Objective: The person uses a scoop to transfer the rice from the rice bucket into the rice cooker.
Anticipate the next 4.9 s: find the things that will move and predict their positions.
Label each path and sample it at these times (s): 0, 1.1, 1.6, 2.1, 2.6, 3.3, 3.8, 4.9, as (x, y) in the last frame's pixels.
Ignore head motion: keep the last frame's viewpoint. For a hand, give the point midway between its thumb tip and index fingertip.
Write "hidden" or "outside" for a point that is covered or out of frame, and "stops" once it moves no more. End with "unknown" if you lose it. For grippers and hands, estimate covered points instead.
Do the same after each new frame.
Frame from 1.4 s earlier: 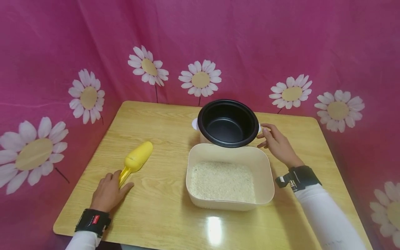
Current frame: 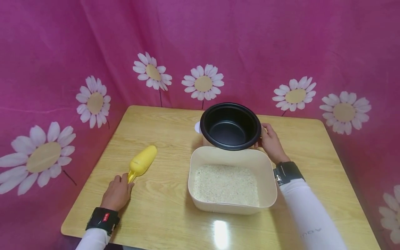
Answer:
yellow plastic scoop: (141, 162) (146, 162) (157, 157) (172, 150) (193, 153) (207, 163) (209, 168) (222, 173)
left hand: (136, 178) (144, 174) (147, 172) (158, 164) (176, 166) (193, 170) (195, 172) (212, 174)

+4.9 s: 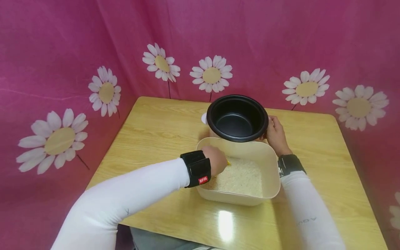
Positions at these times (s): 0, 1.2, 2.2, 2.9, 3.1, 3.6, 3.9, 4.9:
yellow plastic scoop: (227, 165) hidden (233, 169) (234, 169) (233, 169) (234, 170) (234, 170) (239, 170)

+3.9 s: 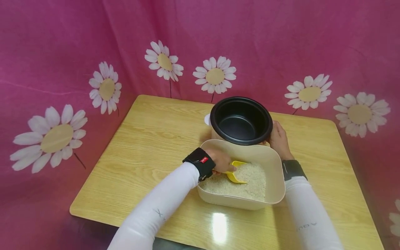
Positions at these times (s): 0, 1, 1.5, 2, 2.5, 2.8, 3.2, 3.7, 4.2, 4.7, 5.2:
yellow plastic scoop: (237, 173) (242, 173) (246, 168) (241, 163) (243, 162) stops
left hand: (228, 170) (229, 168) (230, 164) (225, 161) stops

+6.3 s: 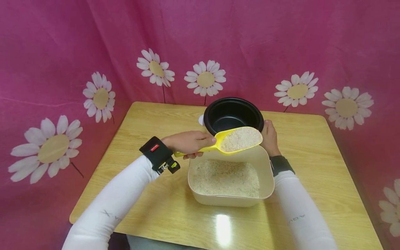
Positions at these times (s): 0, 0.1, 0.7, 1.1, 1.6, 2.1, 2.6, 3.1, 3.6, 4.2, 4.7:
yellow plastic scoop: (235, 141) (233, 137) (221, 117) (222, 116) (222, 118) (224, 108) (223, 103) (222, 103) (221, 104) (220, 105) (219, 109)
left hand: (217, 146) (215, 142) (209, 124) (209, 123) (212, 124) (214, 114) (214, 110) (212, 111) (211, 112) (209, 114) (205, 120)

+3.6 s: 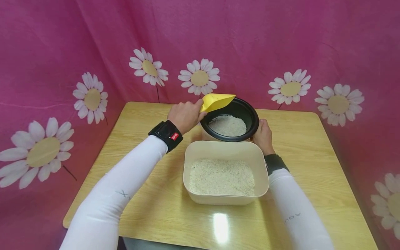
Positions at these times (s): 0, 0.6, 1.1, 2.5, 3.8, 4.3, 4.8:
yellow plastic scoop: (214, 103) (214, 104) (213, 108) (220, 143) (224, 156) (221, 161) (223, 162)
left hand: (205, 111) (203, 113) (198, 119) (204, 148) (211, 158) (209, 160) (211, 162)

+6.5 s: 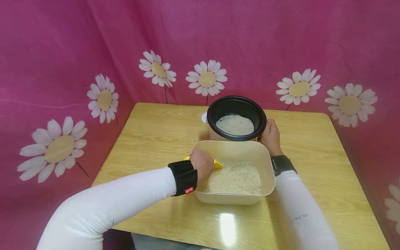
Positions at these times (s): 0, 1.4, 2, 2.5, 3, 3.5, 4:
yellow plastic scoop: hidden (216, 176) (227, 177) (233, 177) stops

